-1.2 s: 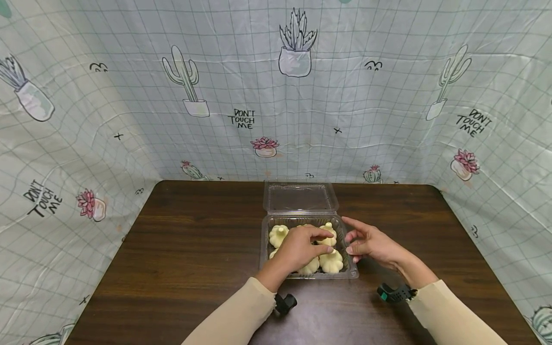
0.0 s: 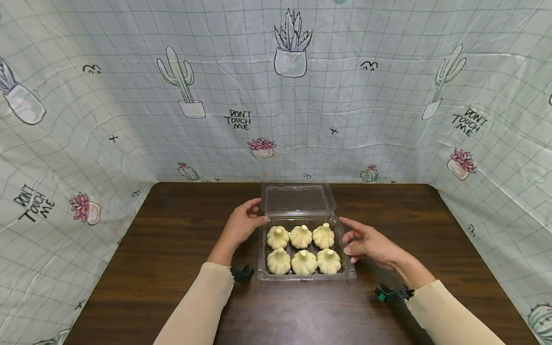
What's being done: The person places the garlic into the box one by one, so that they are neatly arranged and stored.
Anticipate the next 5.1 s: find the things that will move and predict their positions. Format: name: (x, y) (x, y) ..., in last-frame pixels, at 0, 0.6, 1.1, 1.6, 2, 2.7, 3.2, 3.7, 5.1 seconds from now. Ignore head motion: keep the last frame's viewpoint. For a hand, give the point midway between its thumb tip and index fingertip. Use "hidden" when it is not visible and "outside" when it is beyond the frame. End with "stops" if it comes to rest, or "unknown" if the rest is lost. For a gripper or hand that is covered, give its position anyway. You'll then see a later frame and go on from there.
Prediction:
left hand: (267, 207) (266, 212) (267, 211) (266, 211) (267, 213) (265, 215) (263, 211) (264, 216) (263, 250)

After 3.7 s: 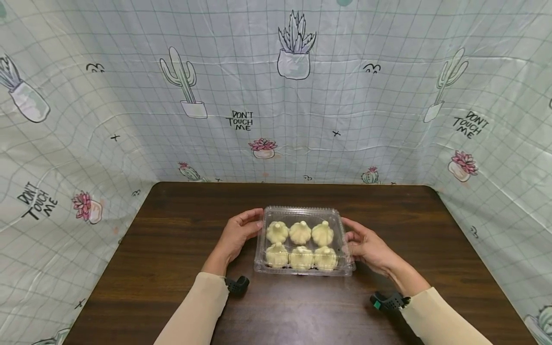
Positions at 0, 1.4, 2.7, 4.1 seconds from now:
left hand: (265, 216) (264, 250) (266, 259) (266, 259)
right hand: (342, 232) (347, 227) (341, 253) (342, 255)

